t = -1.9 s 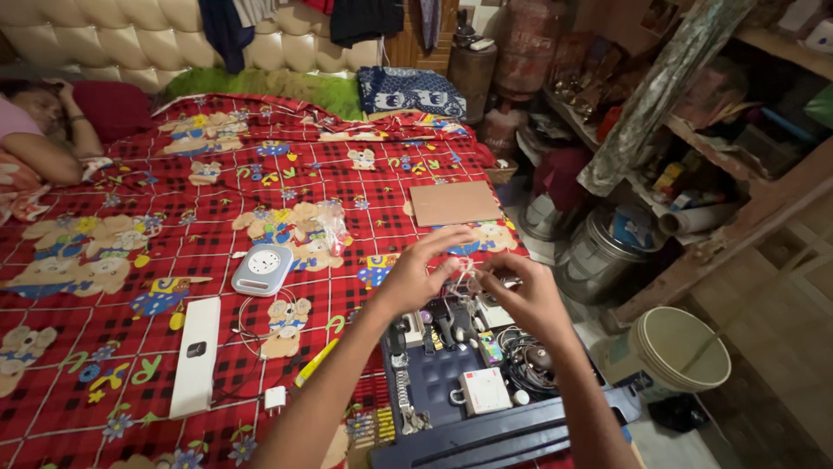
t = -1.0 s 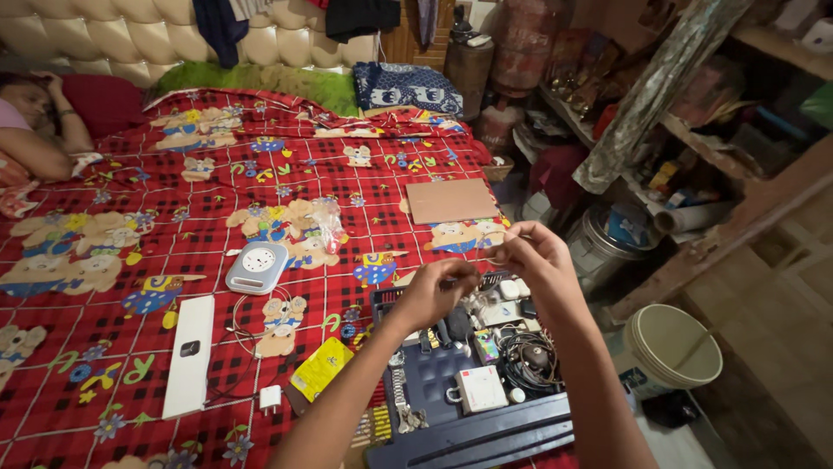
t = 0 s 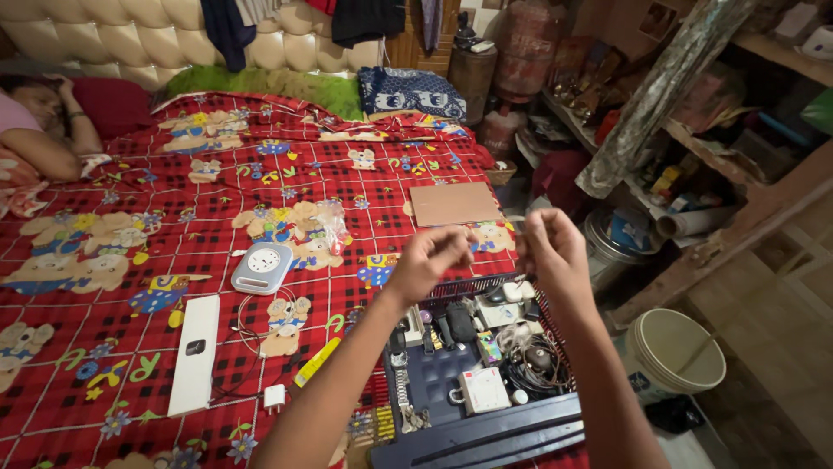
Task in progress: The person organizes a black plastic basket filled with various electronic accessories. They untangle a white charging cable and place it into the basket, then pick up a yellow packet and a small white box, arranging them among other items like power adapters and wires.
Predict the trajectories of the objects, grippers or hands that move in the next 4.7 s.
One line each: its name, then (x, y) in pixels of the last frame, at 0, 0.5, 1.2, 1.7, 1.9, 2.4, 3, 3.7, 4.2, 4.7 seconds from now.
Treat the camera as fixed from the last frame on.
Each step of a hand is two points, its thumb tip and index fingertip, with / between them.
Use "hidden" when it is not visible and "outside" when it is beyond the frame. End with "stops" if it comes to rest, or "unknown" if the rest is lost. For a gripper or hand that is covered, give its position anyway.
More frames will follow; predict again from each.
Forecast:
white charging cable: (512, 332) (464, 291) (478, 274) (492, 291) (494, 293) (486, 291) (489, 289) (507, 305) (525, 302) (520, 285)
left hand: (464, 238)/(477, 243) (451, 68)/(453, 95) (397, 66)/(388, 73) (470, 290)/(471, 283) (460, 271)/(462, 279) (475, 290)/(471, 286) (475, 284)/(479, 295) (461, 282)/(470, 284) (377, 230)/(376, 218) (485, 261)/(496, 249)
right hand: (530, 217)/(526, 225) (464, 294)/(469, 291) (478, 297)/(482, 269) (482, 303)/(490, 268) (490, 303)/(502, 263) (505, 312)/(499, 264) (507, 308)/(507, 294) (515, 304)/(521, 289) (553, 297)/(553, 283) (544, 278)/(533, 262)

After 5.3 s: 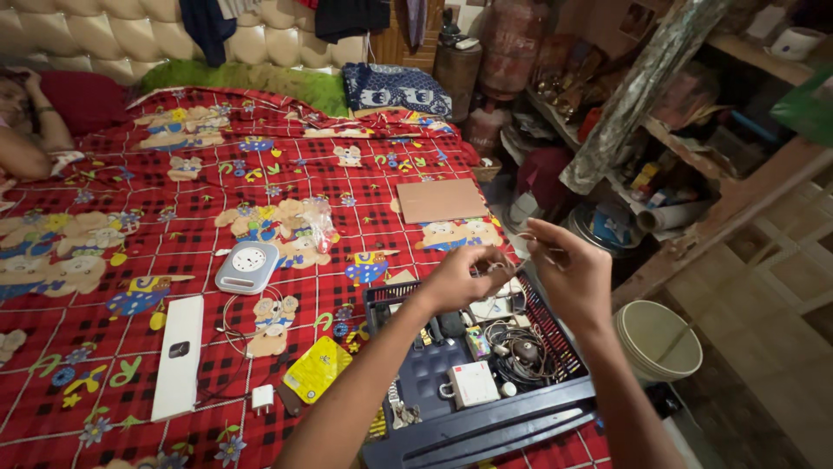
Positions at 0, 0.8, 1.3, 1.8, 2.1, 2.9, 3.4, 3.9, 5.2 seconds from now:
white charging cable: (510, 264) (504, 287) (543, 260) (555, 267) (543, 259) (503, 291) (479, 277) (472, 264) (478, 249)
left hand: (508, 277)/(508, 277) (496, 306)/(491, 301) (525, 292)/(518, 290) (551, 282)/(547, 276) (541, 263)/(545, 263) (493, 287)/(498, 289) (467, 280)/(476, 285) (462, 255)/(472, 265) (440, 246)/(453, 258)
right hand: (532, 242)/(533, 219) (524, 278)/(522, 266) (551, 227)/(554, 252) (613, 191)/(571, 219) (578, 233)/(552, 238) (556, 224)/(537, 226) (553, 205)/(551, 200) (536, 255)/(531, 249) (576, 240)/(586, 240)

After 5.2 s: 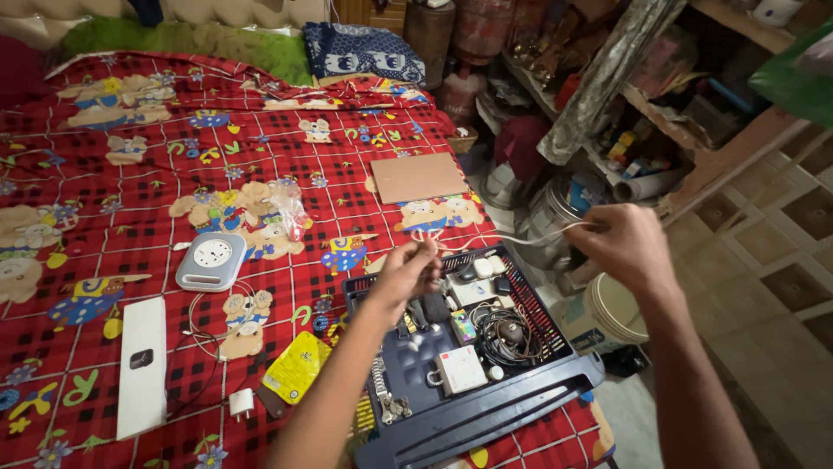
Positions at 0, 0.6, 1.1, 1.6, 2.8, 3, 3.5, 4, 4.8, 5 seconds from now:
white charging cable: (469, 242) (447, 235) (471, 217) (487, 241) (491, 263) (505, 250) (513, 229) (486, 229) (532, 198) (527, 212)
left hand: (429, 240)/(441, 252) (440, 234)/(437, 227) (467, 228)/(473, 214) (466, 241)/(467, 229) (494, 253)/(484, 252) (490, 245)/(486, 246) (447, 212)/(446, 216) (431, 211)/(432, 211) (449, 251)/(449, 224) (437, 253)/(438, 224)
right hand: (572, 231)/(581, 230) (569, 291)/(552, 251) (482, 249)/(475, 250) (542, 245)/(530, 272) (502, 260)/(500, 253) (537, 242)/(533, 241) (621, 219)/(624, 213) (598, 257)/(600, 239) (704, 112)/(681, 122) (687, 95)/(667, 107)

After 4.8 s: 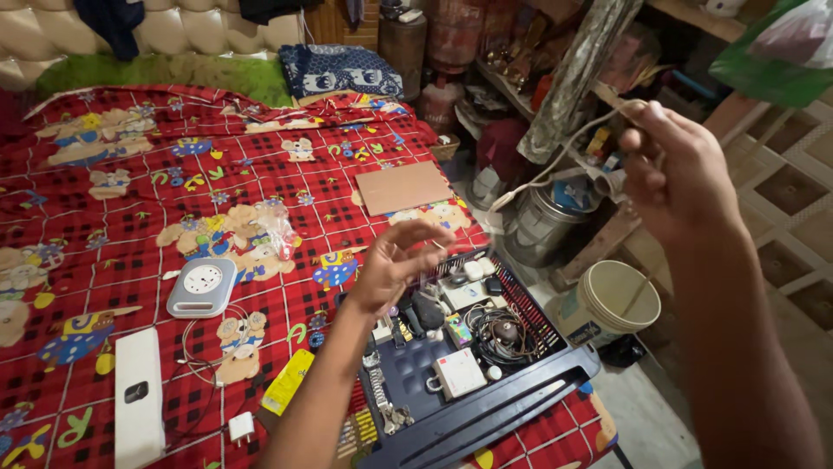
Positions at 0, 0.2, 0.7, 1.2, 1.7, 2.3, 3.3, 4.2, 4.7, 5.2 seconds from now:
white charging cable: (508, 198) (504, 211) (499, 238) (500, 231) (507, 233) (503, 219) (506, 233) (499, 195) (500, 193) (496, 117)
left hand: (433, 255)/(431, 229) (422, 258)/(421, 230) (451, 231)/(436, 224) (478, 243)/(492, 250) (491, 245)/(507, 246) (468, 222)/(475, 236) (448, 228)/(453, 242) (403, 205)/(410, 224) (414, 110)/(416, 124) (495, 61)/(498, 90)
right hand: (658, 105)/(638, 115) (640, 91)/(623, 102) (547, 159)/(539, 166) (609, 136)/(606, 140) (588, 173)/(585, 168) (678, 108)/(668, 120) (689, 133)/(708, 136) (698, 184)/(703, 176) (577, 267)/(579, 264) (506, 107)/(478, 68)

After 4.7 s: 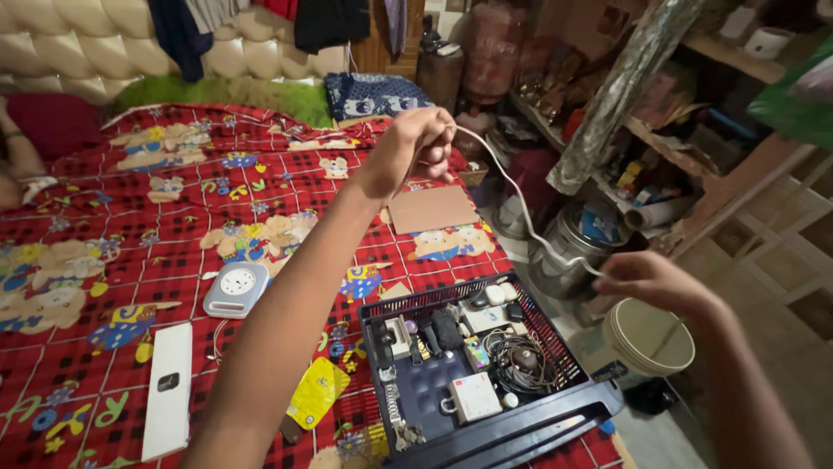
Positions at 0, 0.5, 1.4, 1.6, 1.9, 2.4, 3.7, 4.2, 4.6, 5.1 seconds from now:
white charging cable: (523, 208) (520, 133) (564, 204) (560, 182) (555, 166) (510, 191) (559, 158) (469, 265) (504, 293) (492, 265)
left hand: (443, 125)/(445, 138) (522, 81)/(523, 109) (479, 125)/(493, 150) (528, 145)/(540, 171) (521, 163)/(532, 178) (396, 152)/(396, 156) (357, 188)/(359, 196) (447, 224)/(456, 232) (507, 290)/(518, 298) (460, 258)/(467, 274)
right hand: (599, 289)/(602, 286) (529, 123)/(505, 88) (552, 19)/(566, 24) (568, 9)/outside (583, 20)/(577, 6) (697, 40)/(662, 31) (809, 148)/(803, 137) (613, 273)/(608, 259) (519, 279)/(517, 270) (599, 278)/(593, 279)

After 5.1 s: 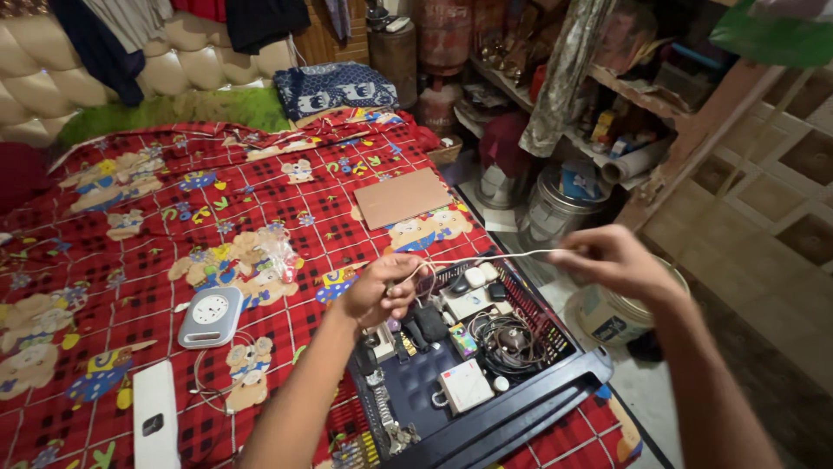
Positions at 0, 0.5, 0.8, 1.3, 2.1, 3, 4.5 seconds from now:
white charging cable: (449, 263) (449, 289) (456, 293) (358, 262) (378, 376) (447, 281) (441, 302)
left hand: (415, 261)/(425, 277) (400, 298)/(400, 319) (391, 299)/(398, 318) (225, 227)/(240, 217) (379, 274)/(382, 292) (411, 286)/(416, 312) (387, 294)/(390, 320)
right hand: (558, 261)/(556, 261) (661, 212)/(661, 210) (687, 223)/(695, 223) (647, 354)/(640, 349) (441, 442)/(444, 437) (506, 237)/(490, 244) (674, 270)/(669, 279)

